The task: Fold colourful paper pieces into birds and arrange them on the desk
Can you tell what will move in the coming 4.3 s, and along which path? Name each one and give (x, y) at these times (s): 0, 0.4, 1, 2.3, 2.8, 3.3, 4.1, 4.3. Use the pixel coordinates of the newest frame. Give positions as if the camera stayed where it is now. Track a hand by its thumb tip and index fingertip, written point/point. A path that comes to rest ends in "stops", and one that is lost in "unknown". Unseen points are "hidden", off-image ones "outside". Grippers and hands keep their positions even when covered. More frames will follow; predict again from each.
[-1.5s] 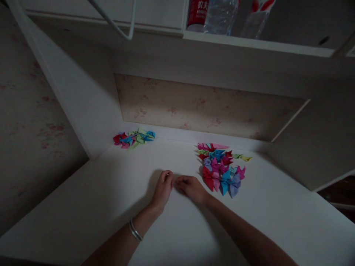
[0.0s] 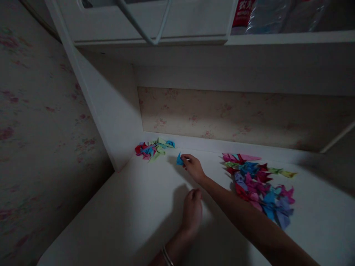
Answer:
blue paper crane: (180, 160) (202, 184) (211, 191) (215, 197) (215, 199) (213, 200) stops
right hand: (182, 157)/(181, 156) (214, 183)/(215, 181) (227, 193)/(222, 191) (226, 201)/(222, 200) (225, 199)/(221, 199) (224, 199)/(222, 200) (222, 201)/(220, 199) (221, 202)/(220, 199)

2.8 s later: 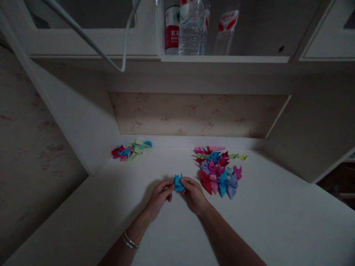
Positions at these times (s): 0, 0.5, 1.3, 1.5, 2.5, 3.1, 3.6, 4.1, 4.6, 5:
blue paper crane: (179, 184) (178, 185) (176, 185) (176, 185) (177, 185) (178, 185) (241, 177) (252, 176) (245, 175) (243, 177)
right hand: (182, 181)/(180, 182) (181, 181)/(181, 183) (179, 183)/(180, 183) (179, 184)/(180, 182) (178, 185)/(178, 184) (180, 183)/(180, 184) (242, 182)/(240, 183) (256, 178)/(253, 176) (250, 176)/(248, 173) (260, 177)/(261, 174)

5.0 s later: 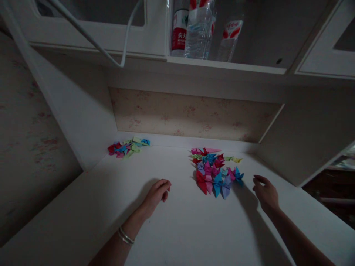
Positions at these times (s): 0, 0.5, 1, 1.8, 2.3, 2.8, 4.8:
left hand: (171, 183)/(170, 188) (171, 184)/(170, 189) (171, 187)/(172, 189) (171, 186)/(172, 189) (172, 186)/(172, 189) (172, 186)/(172, 189) (125, 151)/(125, 153)
right hand: (253, 179)/(253, 176) (186, 183)/(184, 183) (171, 191)/(168, 187) (171, 192)/(168, 187) (171, 192)/(168, 187) (171, 192)/(168, 187) (166, 199)/(162, 204)

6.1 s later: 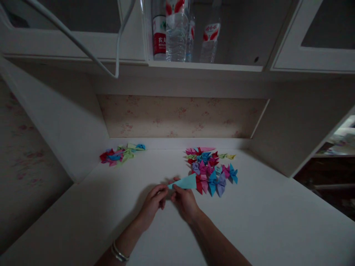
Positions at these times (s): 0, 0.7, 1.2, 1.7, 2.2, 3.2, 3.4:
pale turquoise paper plane: (186, 183) (166, 190) (161, 185) (162, 184) (153, 177) (165, 182) (166, 182)
left hand: (167, 190)/(169, 188) (163, 188)/(164, 195) (150, 181)/(151, 186) (161, 187)/(159, 195) (152, 181)/(153, 183) (163, 187)/(163, 197) (165, 188)/(164, 197)
right hand: (174, 184)/(175, 178) (170, 195)/(170, 178) (169, 189)/(167, 192) (170, 187)/(166, 194) (175, 186)/(175, 186) (172, 184)/(171, 192) (173, 185)/(172, 192)

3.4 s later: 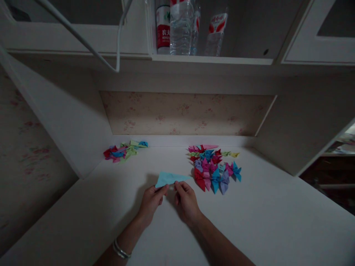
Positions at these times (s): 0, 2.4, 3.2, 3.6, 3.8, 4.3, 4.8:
pale turquoise paper plane: (169, 179) (209, 146) stops
left hand: (168, 185)/(167, 194) (172, 186)/(171, 193) (170, 194)/(171, 196) stops
right hand: (176, 182)/(175, 189) (209, 141)/(211, 143) (169, 189)/(165, 195) stops

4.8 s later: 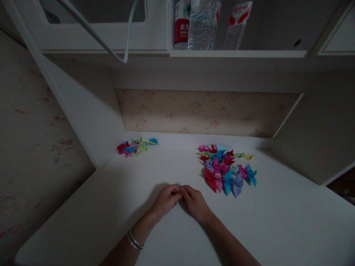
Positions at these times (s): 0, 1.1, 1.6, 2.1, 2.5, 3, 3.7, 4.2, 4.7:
blue paper boat: (154, 140) (154, 140) (158, 140) (163, 139) (184, 173) (183, 188) (182, 182) stops
left hand: (182, 194)/(183, 196) (153, 148)/(155, 146) unknown
right hand: (183, 188)/(178, 194) (180, 190)/(177, 197) (181, 188)/(179, 195) (181, 185)/(179, 191) (192, 176)/(188, 175) (188, 182)/(187, 186) stops

